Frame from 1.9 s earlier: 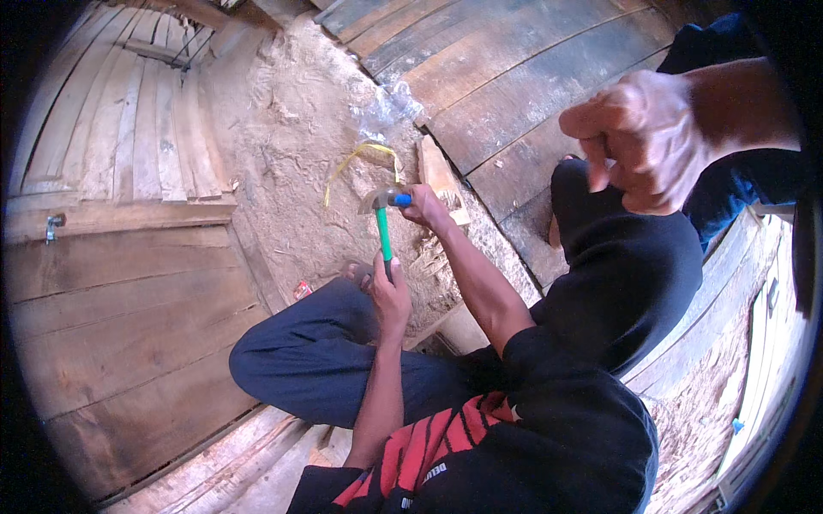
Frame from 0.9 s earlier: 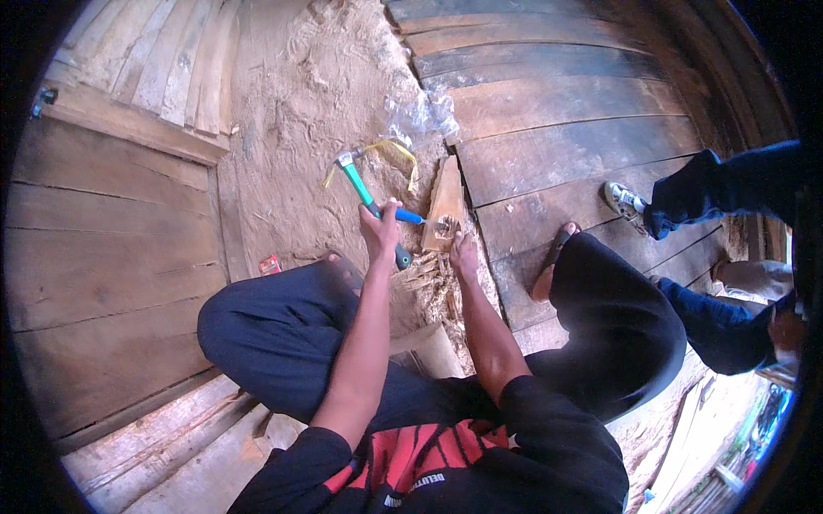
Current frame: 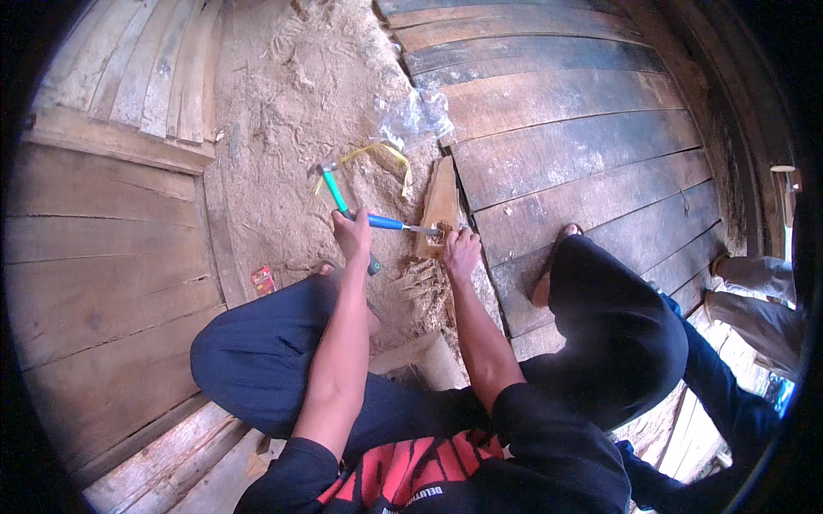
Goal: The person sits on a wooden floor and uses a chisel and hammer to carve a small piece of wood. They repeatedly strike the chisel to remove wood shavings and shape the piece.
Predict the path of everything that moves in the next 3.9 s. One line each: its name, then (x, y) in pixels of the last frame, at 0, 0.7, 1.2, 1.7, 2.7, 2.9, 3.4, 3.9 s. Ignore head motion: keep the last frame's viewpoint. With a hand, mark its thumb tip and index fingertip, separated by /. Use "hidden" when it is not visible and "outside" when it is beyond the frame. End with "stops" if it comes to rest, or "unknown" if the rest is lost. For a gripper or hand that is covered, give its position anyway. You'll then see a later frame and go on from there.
green-handled claw hammer: (342, 208) (347, 186) (340, 196) (354, 202) (425, 225) (418, 235) stops
blue-handled chisel: (393, 225) (396, 220) (388, 224) (393, 222) (462, 226) (466, 225) (499, 253) (489, 216)
left hand: (365, 203)/(350, 213) (357, 192)/(349, 193) (351, 198)/(344, 201) (379, 202)/(371, 210) (421, 233)/(414, 239) (418, 247)/(410, 251) stops
right hand: (454, 233)/(460, 237) (456, 225)/(458, 234) (453, 222)/(455, 231) (455, 235)/(460, 240) (448, 228)/(453, 225) (455, 227)/(458, 225) (503, 243)/(500, 246) (484, 209)/(486, 215)

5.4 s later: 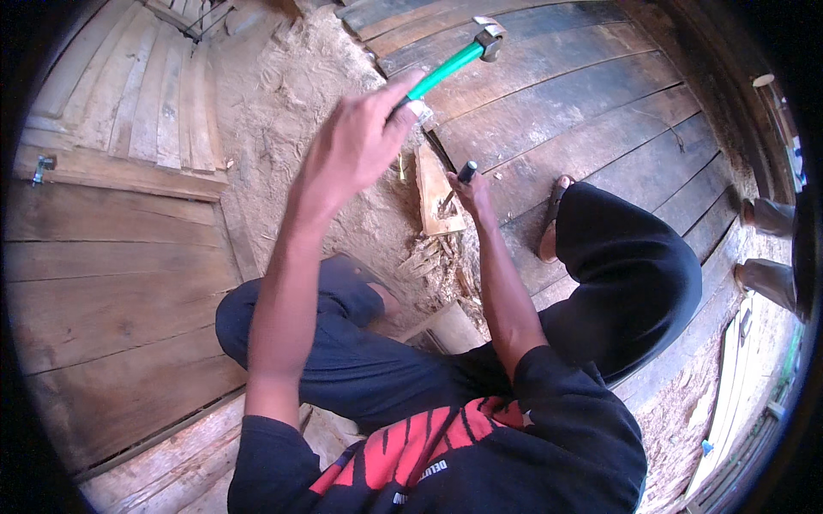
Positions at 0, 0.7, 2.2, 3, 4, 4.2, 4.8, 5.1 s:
green-handled claw hammer: (424, 85) (453, 164) (429, 186) (423, 89) (408, 112) (394, 124) (390, 113) (451, 110)
blue-handled chisel: (460, 181) (453, 181) (444, 182) (451, 190) (477, 173) (469, 178) (469, 177) (455, 175)
left hand: (408, 109)/(414, 80) (447, 169)/(446, 154) (431, 203)/(426, 196) (433, 115)/(415, 101) (396, 131)/(386, 130) (385, 133)/(378, 136) (382, 127)/(375, 125) (430, 121)/(433, 118)
right hand: (447, 174)/(461, 185) (442, 176)/(453, 181) (433, 182)/(443, 181) (444, 189)/(455, 192) (471, 150)/(467, 151) (472, 152)/(466, 153) (471, 151)/(469, 152) (448, 152)/(449, 158)

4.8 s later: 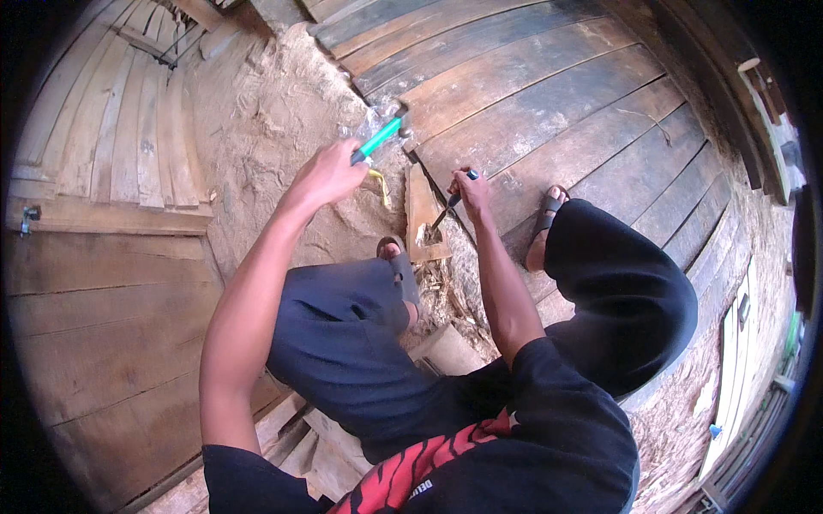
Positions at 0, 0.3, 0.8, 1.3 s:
green-handled claw hammer: (368, 146) (432, 139) (437, 137) (418, 155)
left hand: (361, 163)/(354, 161) (411, 154)/(414, 149) (417, 157)/(419, 153) (421, 158)/(424, 151)
right hand: (456, 171)/(454, 172) (432, 175)/(433, 181) stops

